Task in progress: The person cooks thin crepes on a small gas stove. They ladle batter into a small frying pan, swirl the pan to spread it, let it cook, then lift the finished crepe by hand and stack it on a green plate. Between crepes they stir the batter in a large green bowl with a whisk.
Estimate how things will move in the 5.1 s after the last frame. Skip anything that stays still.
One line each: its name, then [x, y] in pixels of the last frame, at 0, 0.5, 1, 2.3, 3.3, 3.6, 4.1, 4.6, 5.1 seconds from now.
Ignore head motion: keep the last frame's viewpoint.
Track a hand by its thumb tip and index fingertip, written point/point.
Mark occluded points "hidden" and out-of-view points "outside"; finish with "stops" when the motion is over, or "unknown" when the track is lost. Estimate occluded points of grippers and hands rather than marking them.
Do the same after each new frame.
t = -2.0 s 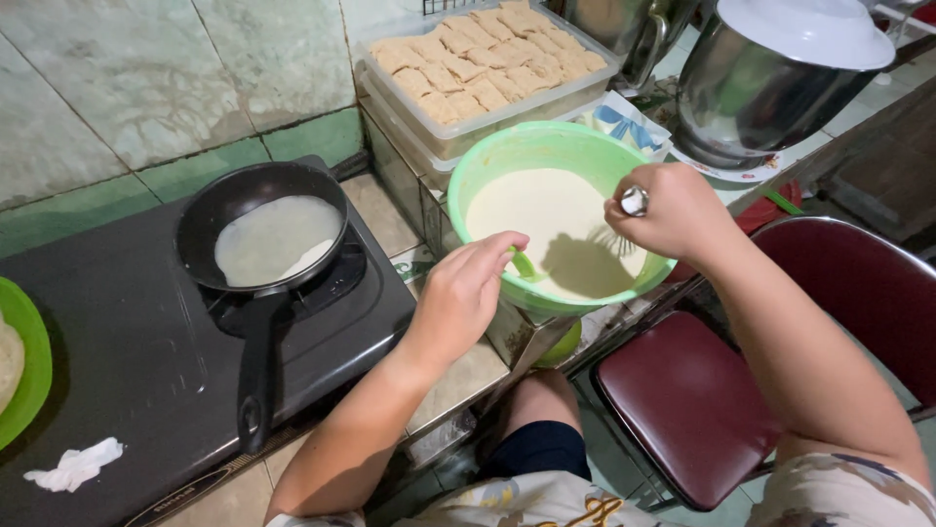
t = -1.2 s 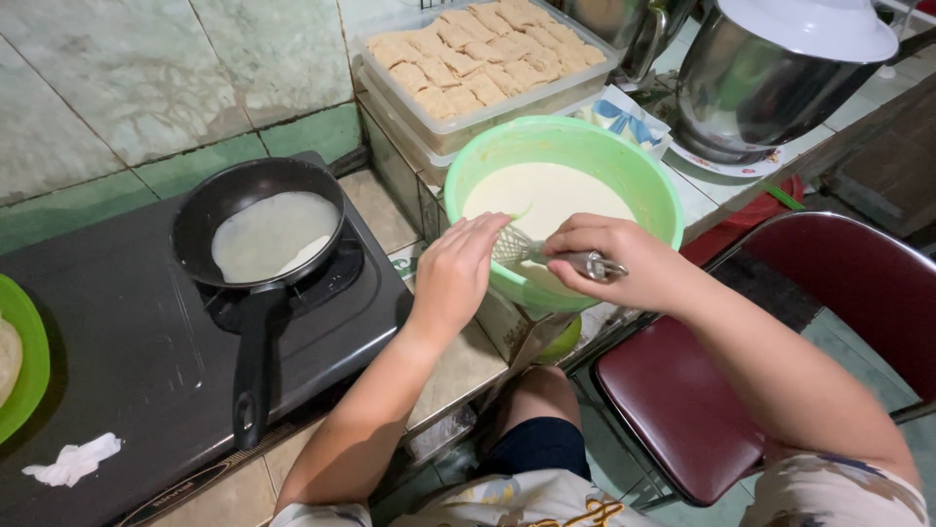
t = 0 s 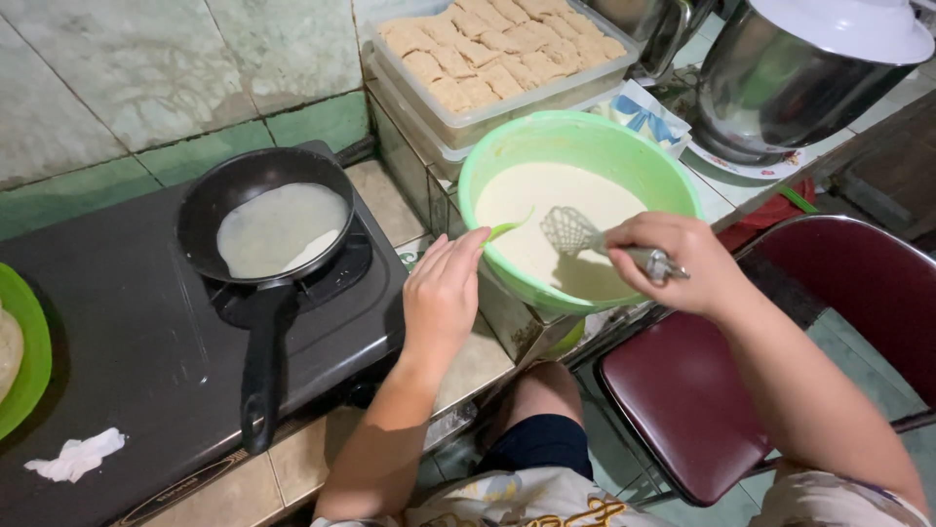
metal wire whisk: [607, 246] [635, 249] [632, 260] [608, 263] [621, 191] [593, 186] [571, 234] [597, 210] [637, 263]
green plastic ladle: [500, 230] [500, 228] [502, 232] [507, 229] [533, 249] [551, 266] [560, 279] [564, 281] [548, 269]
left hand: [474, 252]/[482, 229] [479, 263]/[488, 238] [484, 263]/[493, 242] [493, 263]/[506, 241] [506, 281]/[526, 261] [515, 292]/[531, 272] [525, 310]/[549, 292] [522, 316]/[548, 294] [522, 312]/[546, 286]
right hand: [616, 253]/[613, 243] [634, 256]/[635, 245] [650, 264]/[642, 251] [629, 258]/[619, 251] [627, 192]/[629, 185] [600, 180]/[599, 177] [577, 238]/[568, 231] [591, 220]/[590, 214] [632, 259]/[634, 254]

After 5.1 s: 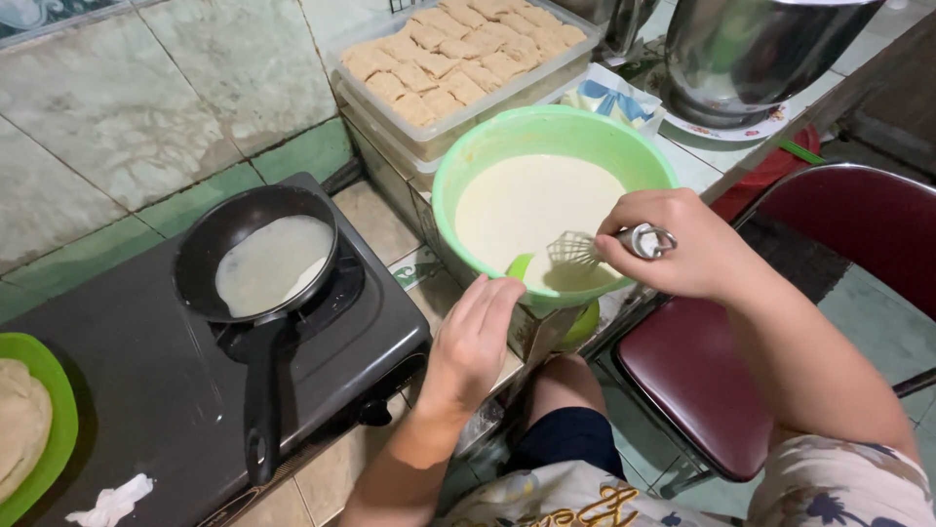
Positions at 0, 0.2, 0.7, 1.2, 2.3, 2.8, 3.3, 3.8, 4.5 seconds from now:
metal wire whisk: [608, 247] [594, 265] [622, 243] [600, 211] [604, 237] [602, 275] [598, 265] [597, 220] [601, 255]
green plastic ladle: [519, 266] [516, 264] [516, 264] [517, 264] [519, 265] [514, 265] [507, 266] [500, 271] [499, 272]
right hand: [602, 244]/[605, 238] [600, 259]/[599, 258] [619, 238]/[625, 231] [586, 227]/[593, 213] [597, 237]/[605, 236] [595, 283]/[597, 278] [596, 277]/[592, 267] [593, 227]/[595, 216] [602, 254]/[604, 247]

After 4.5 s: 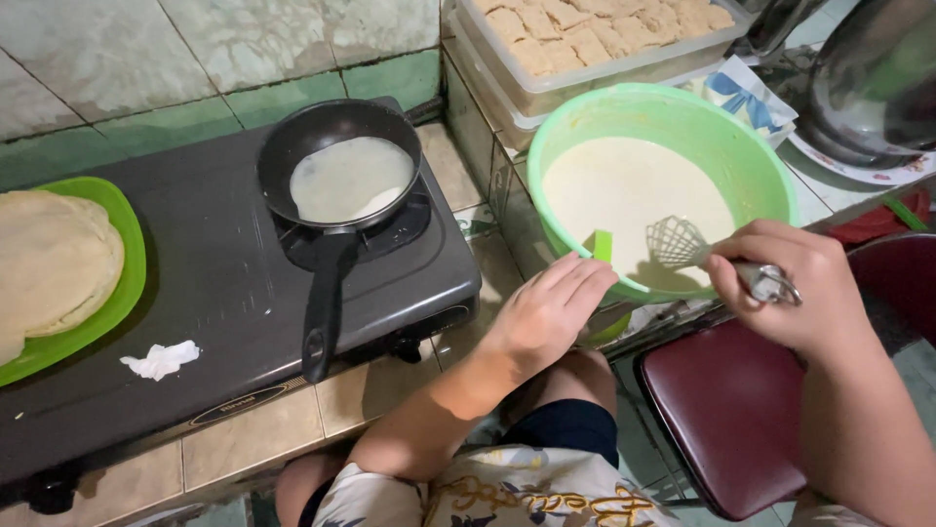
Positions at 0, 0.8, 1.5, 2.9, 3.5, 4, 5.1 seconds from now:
metal wire whisk: [712, 261] [740, 249] [745, 260] [771, 282] [755, 272] [747, 271] [719, 261]
green plastic ladle: [603, 247] [597, 225] [638, 198] [669, 221] [645, 222] [625, 223] [664, 267]
left hand: [585, 302]/[610, 271] [570, 268]/[600, 246] [630, 203]/[648, 187] [653, 221]/[681, 202] [636, 208]/[667, 190] [651, 268]/[692, 249] [646, 266]/[671, 253]
right hand: [715, 260]/[719, 254] [733, 250]/[737, 244] [736, 267]/[737, 257] [766, 282]/[774, 280] [744, 272]/[750, 271] [736, 275]/[743, 270] [709, 272]/[712, 263]

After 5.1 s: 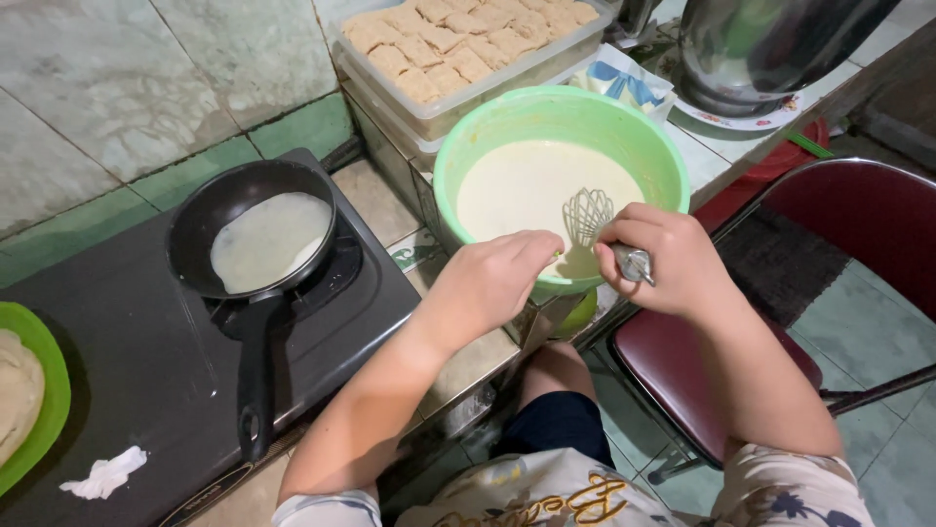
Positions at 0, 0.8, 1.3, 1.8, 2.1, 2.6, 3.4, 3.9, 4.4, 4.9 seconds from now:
metal wire whisk: [608, 239] [613, 250] [613, 250] [615, 247] [632, 253] [639, 259] [603, 285] [596, 291] stops
green plastic ladle: [554, 259] [571, 218] [572, 191] [573, 167] [571, 184] [528, 246] [553, 289] stops
left hand: [539, 262]/[556, 245] [560, 225]/[568, 203] [549, 204]/[563, 181] [573, 172]/[577, 157] [563, 179]/[566, 170] [537, 244]/[532, 236] [573, 305]/[572, 279] [575, 305]/[581, 281] stops
right hand: [602, 251]/[603, 242] [603, 263]/[603, 254] [607, 264]/[605, 256] [613, 264]/[611, 256] [633, 266]/[631, 259] [630, 261]/[631, 257] [583, 309]/[610, 270] [588, 327]/[610, 287] [591, 327]/[607, 290] [583, 320]/[605, 282]

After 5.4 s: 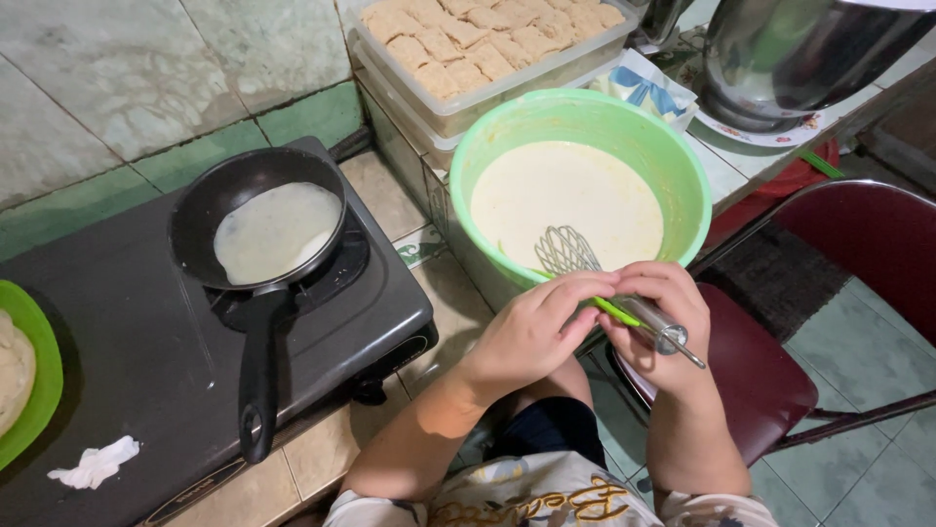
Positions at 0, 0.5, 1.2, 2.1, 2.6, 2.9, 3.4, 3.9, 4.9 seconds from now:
left hand: [594, 315]/[608, 286] [583, 309]/[594, 286] [585, 312]/[592, 285] [583, 311]/[587, 282] [581, 312]/[587, 286] [585, 316]/[587, 293] [590, 319]/[591, 292] [590, 318]/[592, 288] [589, 323]/[593, 297]
right hand: [601, 315]/[621, 285] [601, 312]/[617, 293] [590, 309]/[613, 282] [585, 309]/[601, 291] [598, 311]/[610, 281] [601, 314]/[615, 282] [608, 321]/[625, 286] stops

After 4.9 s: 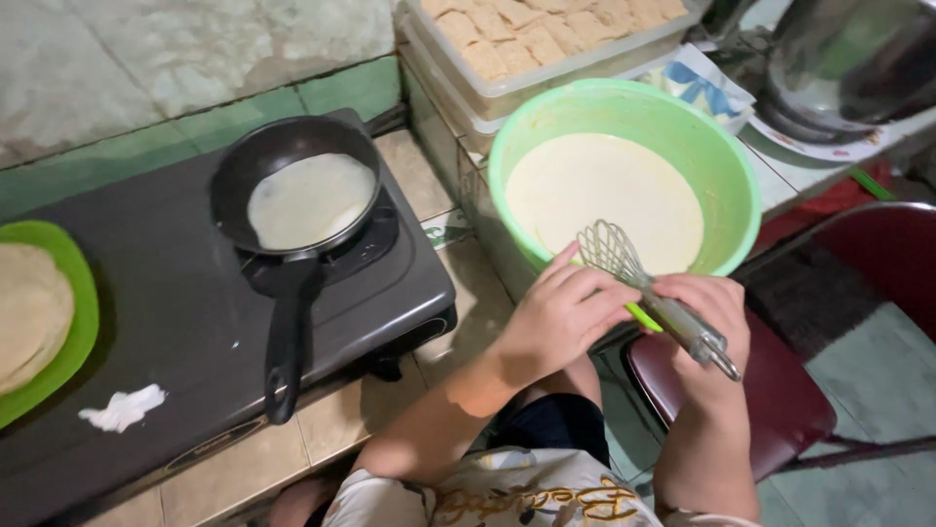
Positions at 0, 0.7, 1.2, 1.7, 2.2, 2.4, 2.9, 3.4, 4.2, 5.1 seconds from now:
metal wire whisk: [652, 296] [726, 215] [639, 181] [700, 264] [650, 207] [620, 198] [675, 178] [728, 255] [722, 243] [651, 223]
right hand: [650, 318]/[667, 286] [729, 206]/[760, 222] [656, 186]/[660, 175] [707, 265]/[721, 254] [663, 216]/[671, 201] [636, 211]/[640, 192] [668, 189]/[682, 174] [731, 248]/[742, 240] [713, 241]/[734, 233] [659, 241]/[660, 217]

